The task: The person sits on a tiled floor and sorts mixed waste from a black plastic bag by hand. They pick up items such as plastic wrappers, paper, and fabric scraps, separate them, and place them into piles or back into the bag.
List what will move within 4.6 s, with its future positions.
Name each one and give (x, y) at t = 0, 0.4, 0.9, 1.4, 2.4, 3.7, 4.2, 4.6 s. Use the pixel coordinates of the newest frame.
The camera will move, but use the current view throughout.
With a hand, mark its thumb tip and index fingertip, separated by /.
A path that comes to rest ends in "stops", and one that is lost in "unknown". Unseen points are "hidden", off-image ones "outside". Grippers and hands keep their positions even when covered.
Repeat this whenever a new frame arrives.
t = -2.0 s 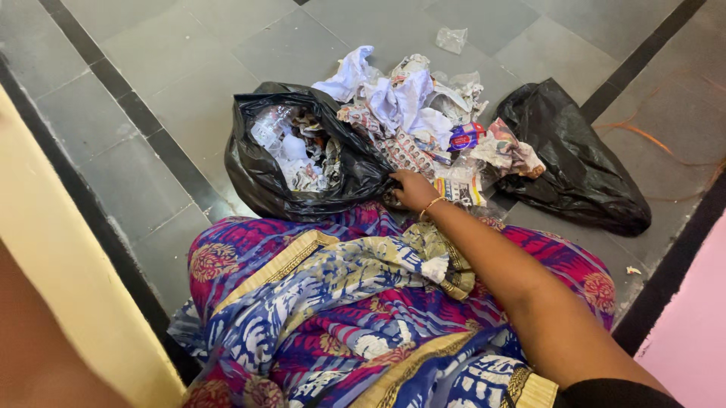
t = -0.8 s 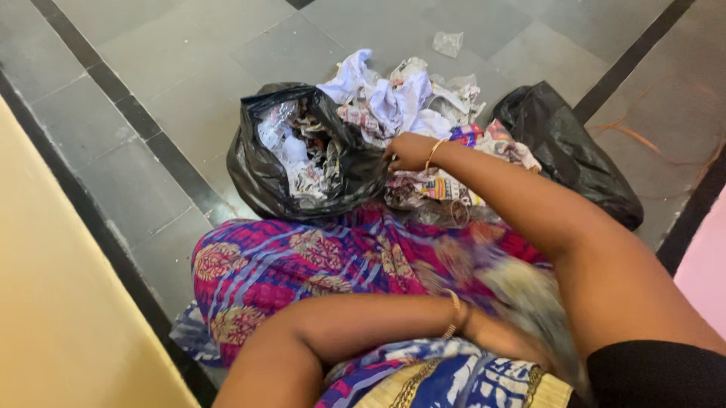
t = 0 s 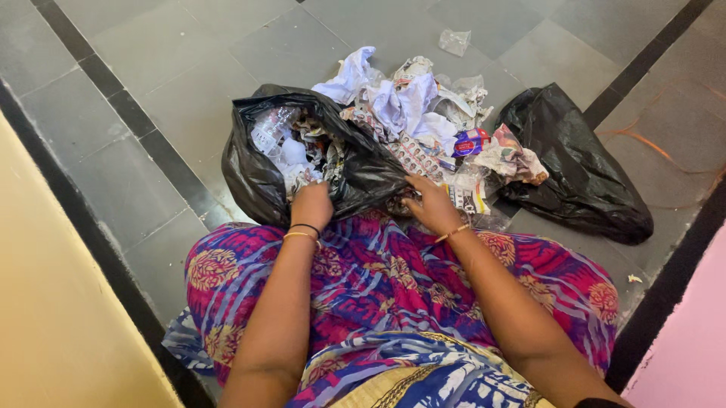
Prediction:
left hand: (324, 194)/(327, 191) (329, 201)/(327, 193) (335, 208)/(332, 199) (375, 222)/(373, 218) (383, 248)/(378, 244) (390, 266)/(382, 262) (391, 254)/(389, 251) (349, 190)/(350, 189)
right hand: (405, 202)/(407, 178) (406, 209)/(405, 186) (407, 203)/(409, 184) (410, 207)/(410, 187) (397, 259)/(418, 256) (409, 267)/(417, 264) (409, 264)/(407, 260) (381, 235)/(380, 226)

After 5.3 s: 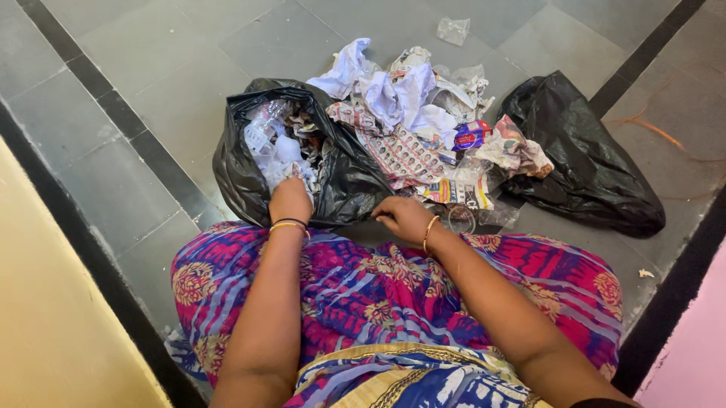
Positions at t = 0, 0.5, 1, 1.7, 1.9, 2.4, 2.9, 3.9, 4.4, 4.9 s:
crumpled newspaper piece: (295, 176) (318, 163) (374, 185) (387, 191) (381, 192) (383, 193) (394, 191) (394, 155) (420, 125) (427, 126)
left hand: (299, 186)/(299, 191) (295, 159)/(289, 147) (373, 192)/(372, 180) (372, 193)/(375, 185) (366, 190)/(363, 192) (375, 194)/(372, 193) (370, 194)/(363, 198) (334, 166)/(332, 161) (324, 187)/(318, 176) (328, 181)/(327, 174)
right hand: (381, 220)/(376, 216) (387, 202)/(385, 195) (384, 200)/(397, 153) (398, 180)/(406, 166) (381, 197)/(392, 180) (382, 199)/(392, 183) (410, 172)/(415, 169) (452, 154)/(454, 149) (445, 164)/(454, 149) (435, 165)/(435, 160)

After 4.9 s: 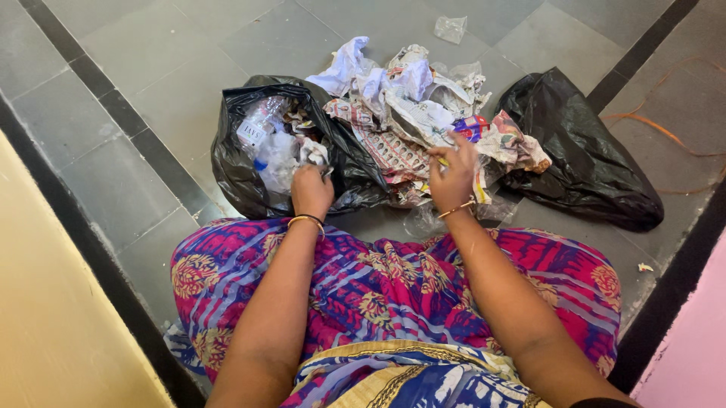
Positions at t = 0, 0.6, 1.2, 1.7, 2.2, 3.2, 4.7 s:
newspaper piece with blue stripe: (311, 154) (327, 146) (364, 158) (377, 166) (371, 186) (375, 173) (363, 156)
left hand: (326, 177)/(325, 170) (311, 161)/(310, 150) (350, 175)/(356, 160) (373, 183)/(375, 184) (383, 197)/(373, 165) (356, 171)/(342, 159) (316, 165)/(309, 161)
right hand: (433, 159)/(432, 154) (396, 184)/(391, 179) (381, 189)/(398, 151) (399, 180)/(393, 170) (386, 187)/(378, 187) (398, 177)/(389, 167) (436, 160)/(429, 147)

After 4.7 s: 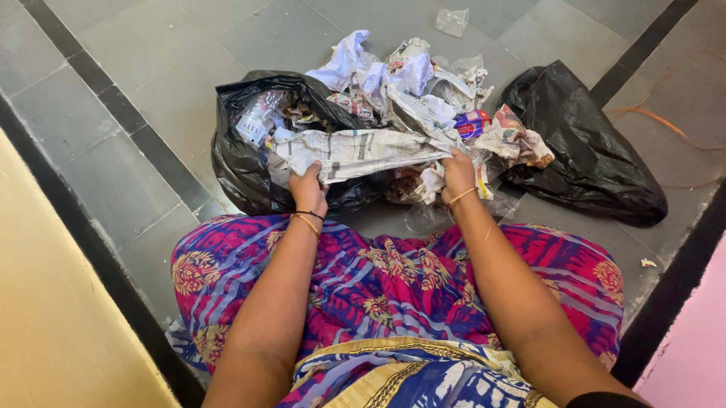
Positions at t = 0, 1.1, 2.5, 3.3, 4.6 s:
newspaper piece with blue stripe: (365, 153) (398, 123) (407, 138) stops
crumpled translucent plastic piece: hidden (285, 169) (281, 164) (373, 163) (403, 143)
left hand: (318, 163)/(311, 158) (324, 179)/(315, 166) (279, 167)/(285, 160) (347, 172)/(359, 165) (354, 169)/(356, 165)
right hand: (438, 158)/(431, 145) (419, 163)/(431, 130) (395, 181)/(394, 176) (384, 185)/(388, 156) (421, 153)/(421, 138)

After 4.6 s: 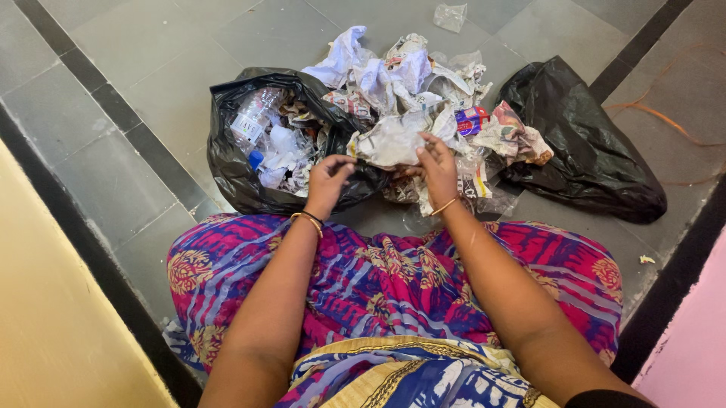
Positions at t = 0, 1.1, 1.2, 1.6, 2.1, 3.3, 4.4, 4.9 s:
open black plastic bag of waste: (288, 141) (294, 142) (295, 142) (301, 150) (309, 152) (300, 146) (303, 152) (303, 152)
crumpled translucent plastic piece: (399, 141) (418, 136) stops
clear plastic wrapper: hidden hidden hidden hidden hidden (331, 171) (370, 172) (361, 174)
left hand: (351, 167)/(354, 162) (336, 206)/(329, 199) (338, 208)/(332, 202) (362, 213)/(356, 209) (381, 228)/(376, 223) (342, 178)/(322, 166) (362, 166)/(356, 171) (346, 160)/(353, 160)
right hand: (419, 150)/(419, 134) (422, 171)/(413, 142) (423, 168)/(413, 143) (415, 162)/(401, 149) (377, 201)/(357, 195) (377, 195)/(370, 185) (379, 179)/(375, 176) (381, 179)/(374, 176)

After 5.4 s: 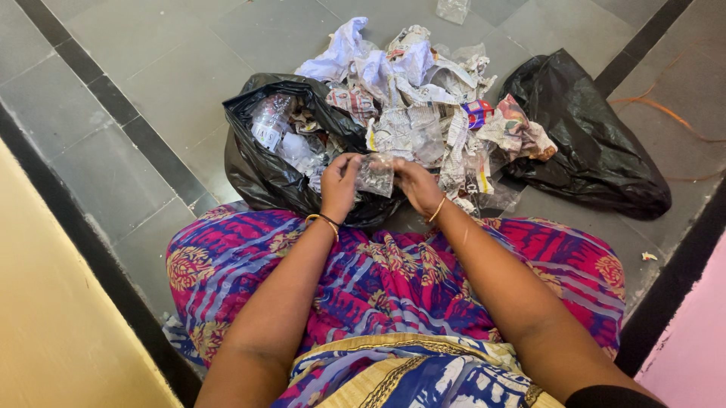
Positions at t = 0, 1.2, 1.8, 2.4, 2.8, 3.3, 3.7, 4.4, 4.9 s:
newspaper piece with blue stripe: (410, 133) (410, 133) (410, 133) (410, 133) (415, 118) (416, 97) stops
clear plastic wrapper: (374, 175) (390, 163) (376, 168) (425, 135) (421, 132) (412, 117) (409, 110) (416, 114) (416, 114)
small crumpled newspaper scrap: hidden hidden hidden hidden (338, 170) (338, 170) (339, 176) (341, 161) (379, 148)
pile of paper, cloth and wrappers: (427, 105) (427, 105) (427, 105) (427, 105) (425, 102) (421, 90) stops
left hand: (359, 159)/(363, 159) (374, 164)/(374, 154) (364, 160)/(364, 167) (366, 194)/(358, 180) (347, 195)/(344, 192) (347, 199)/(345, 197) (343, 202)/(342, 198) (339, 173)/(330, 167) (366, 176)/(362, 166)
right hand: (397, 165)/(377, 165) (410, 150)/(397, 159) (387, 172)/(382, 179) (426, 153)/(437, 155) (424, 157)/(431, 147) (412, 154)/(414, 134) (411, 147)/(410, 125) (422, 150)/(436, 134) (383, 165)/(395, 136)

